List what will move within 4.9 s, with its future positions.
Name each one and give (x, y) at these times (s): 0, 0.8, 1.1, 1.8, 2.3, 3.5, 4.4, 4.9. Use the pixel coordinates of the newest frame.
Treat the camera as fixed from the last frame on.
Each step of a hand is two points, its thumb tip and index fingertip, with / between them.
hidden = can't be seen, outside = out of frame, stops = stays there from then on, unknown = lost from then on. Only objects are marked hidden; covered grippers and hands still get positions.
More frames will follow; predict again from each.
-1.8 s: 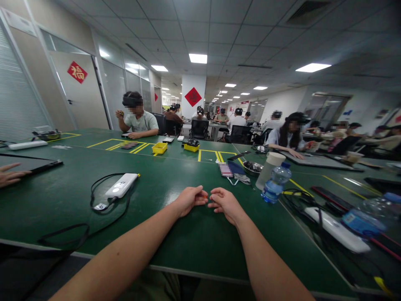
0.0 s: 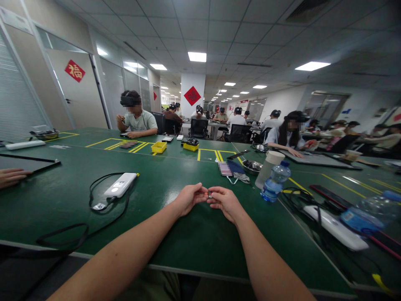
left hand: (202, 185)/(207, 191) (201, 184)/(207, 192) (208, 199)/(207, 196) (201, 185)/(207, 192) (201, 186)/(207, 193) (203, 189)/(206, 193) (207, 196)/(206, 191) (206, 198)/(206, 192)
right hand: (212, 195)/(210, 190) (212, 196)/(209, 191) (210, 199)/(207, 194) (220, 185)/(209, 193) (220, 185)/(209, 193) (213, 193)/(210, 192) (212, 196)/(211, 192) (211, 196)/(211, 193)

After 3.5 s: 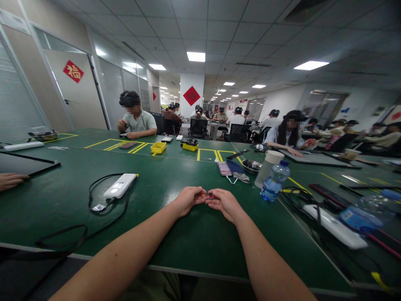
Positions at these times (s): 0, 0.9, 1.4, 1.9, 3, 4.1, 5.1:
left hand: (203, 189)/(206, 193) (206, 196)/(206, 191) (206, 198)/(205, 192) (205, 200)/(207, 192) (204, 199)/(207, 198) (206, 194)/(207, 189) (206, 195)/(207, 191)

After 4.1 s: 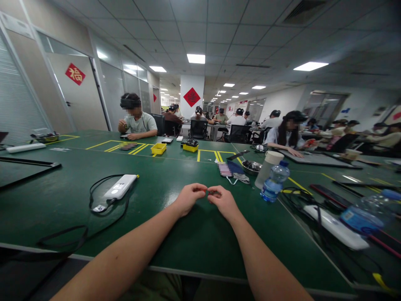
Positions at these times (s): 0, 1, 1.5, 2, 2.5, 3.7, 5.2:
right hand: (210, 198)/(208, 191) (213, 197)/(210, 192) (211, 194)/(210, 191) (211, 198)/(210, 192) (213, 198)/(210, 193) (213, 193)/(212, 190) (214, 190)/(210, 190)

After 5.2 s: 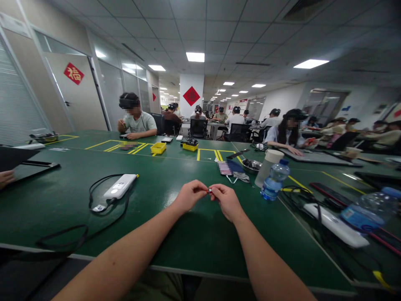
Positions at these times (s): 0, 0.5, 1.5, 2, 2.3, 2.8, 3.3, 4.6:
small red plastic cap: (207, 191) hidden hidden hidden hidden hidden hidden (205, 201)
left hand: (206, 193)/(207, 191) (209, 200)/(215, 189) (195, 185)/(197, 182) (184, 186)/(183, 186) unknown
right hand: (214, 189)/(210, 189) (212, 191)/(209, 193) (211, 191)/(208, 187) (210, 193)/(206, 192) (211, 192)/(207, 192) (215, 189)/(212, 189) (225, 177)/(225, 173) (228, 181)/(229, 185)

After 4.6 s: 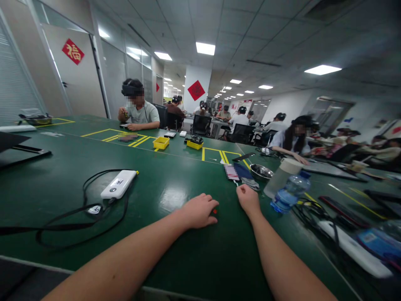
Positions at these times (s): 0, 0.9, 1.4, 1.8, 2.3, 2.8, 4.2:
small red plastic cap: (215, 212) hidden hidden hidden hidden hidden (212, 204)
left hand: (217, 223)/(218, 208) (208, 202)/(210, 195) (211, 204)/(214, 200) (211, 206)/(213, 200) (211, 205)/(213, 197) (210, 203)/(213, 197) (207, 201)/(210, 194)
right hand: (239, 188)/(238, 193) (212, 202)/(212, 201) (215, 199)/(212, 199) (216, 200)/(215, 198) (223, 198)/(220, 196) (221, 198)/(218, 198) (216, 201)/(214, 200)

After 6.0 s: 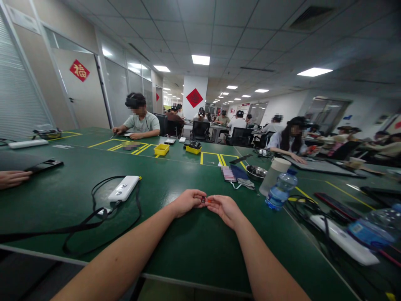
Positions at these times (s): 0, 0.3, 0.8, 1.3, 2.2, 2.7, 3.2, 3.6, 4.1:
left hand: (202, 204)/(207, 196) (203, 205)/(207, 197) (203, 203)/(207, 196) (203, 203)/(207, 198) (205, 202)/(208, 199) (204, 202)/(207, 197) (202, 193)/(205, 196) (203, 196)/(206, 197) (202, 200)/(205, 196)
right hand: (213, 196)/(210, 198) (211, 201)/(209, 199) (209, 202)/(209, 198) (209, 200)/(208, 199) (209, 203)/(208, 200) (209, 201)/(209, 199) (218, 189)/(210, 199) (215, 192)/(210, 200) (208, 202)/(208, 199)

